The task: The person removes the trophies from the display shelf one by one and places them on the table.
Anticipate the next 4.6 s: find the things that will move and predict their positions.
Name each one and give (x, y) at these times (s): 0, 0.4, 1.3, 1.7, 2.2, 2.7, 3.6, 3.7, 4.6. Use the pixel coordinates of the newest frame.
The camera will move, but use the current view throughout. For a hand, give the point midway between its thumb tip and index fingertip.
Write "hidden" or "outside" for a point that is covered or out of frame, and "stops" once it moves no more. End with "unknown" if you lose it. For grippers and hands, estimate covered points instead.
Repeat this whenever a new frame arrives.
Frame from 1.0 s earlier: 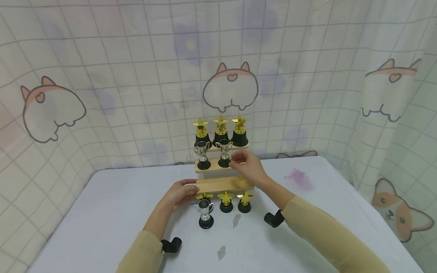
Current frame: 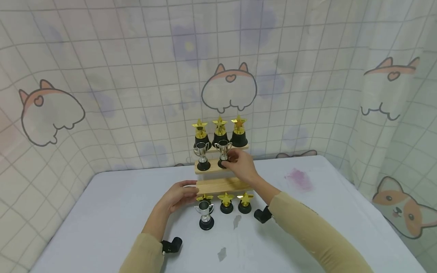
small silver cup trophy: (223, 154) (223, 155) (226, 158) (228, 167) (229, 177) (232, 186) (235, 197) (235, 197) (232, 209)
right hand: (223, 158) (222, 158) (225, 162) (228, 172) (228, 181) (232, 191) (234, 200) (234, 201) (231, 211)

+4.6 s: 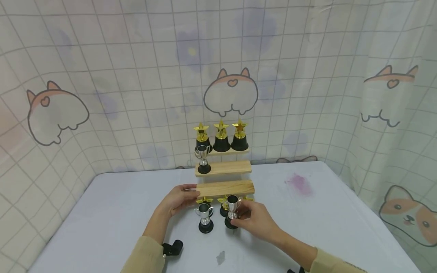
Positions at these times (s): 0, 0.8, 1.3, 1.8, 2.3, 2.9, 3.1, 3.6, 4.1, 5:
small silver cup trophy: (231, 212) (228, 220) (227, 217) stops
right hand: (231, 214) (227, 222) (226, 218) (226, 217) (231, 216) (240, 205) (239, 198) (230, 180) (219, 168) (205, 162)

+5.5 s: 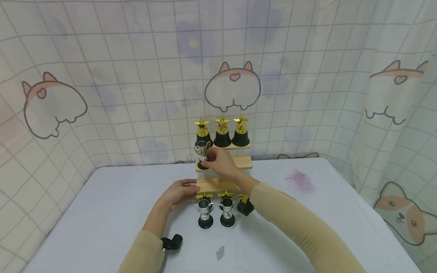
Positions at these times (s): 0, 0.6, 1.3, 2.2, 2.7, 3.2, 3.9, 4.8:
small silver cup trophy: (203, 155) (205, 154) (215, 155) (238, 171) (250, 182) (254, 195) (252, 205) (250, 212)
right hand: (203, 158) (206, 157) (214, 160) (236, 175) (248, 187) (251, 198) (250, 208) (248, 214)

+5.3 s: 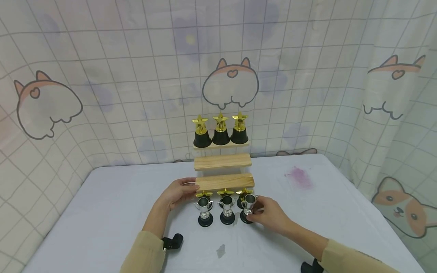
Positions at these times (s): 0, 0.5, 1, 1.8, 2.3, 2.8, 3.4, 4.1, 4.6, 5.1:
right hand: (247, 211) (246, 209) (249, 209) (260, 172) (253, 150) (246, 133) (241, 129) (239, 130) (241, 129) (244, 131)

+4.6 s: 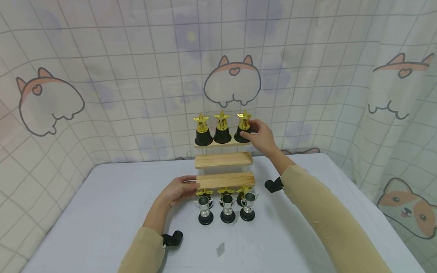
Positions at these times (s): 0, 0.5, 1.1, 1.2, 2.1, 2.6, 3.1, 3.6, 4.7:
large gold star trophy: (243, 127) (246, 129) (247, 133) (247, 133) (244, 146) (242, 155) (240, 165) (237, 177) (225, 205)
right hand: (242, 128) (245, 130) (246, 133) (247, 133) (243, 147) (241, 155) (239, 165) (235, 176) (225, 203)

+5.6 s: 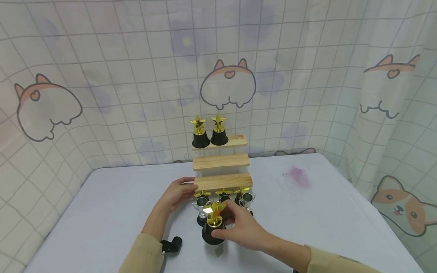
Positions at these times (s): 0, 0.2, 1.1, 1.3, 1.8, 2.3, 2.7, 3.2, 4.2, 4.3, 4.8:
large gold star trophy: (214, 224) (212, 227) (209, 235) (208, 236) stops
right hand: (213, 219) (211, 221) (209, 231) (207, 230) (206, 229) (206, 228) (210, 227) (214, 229) (226, 195) (228, 189) (231, 159)

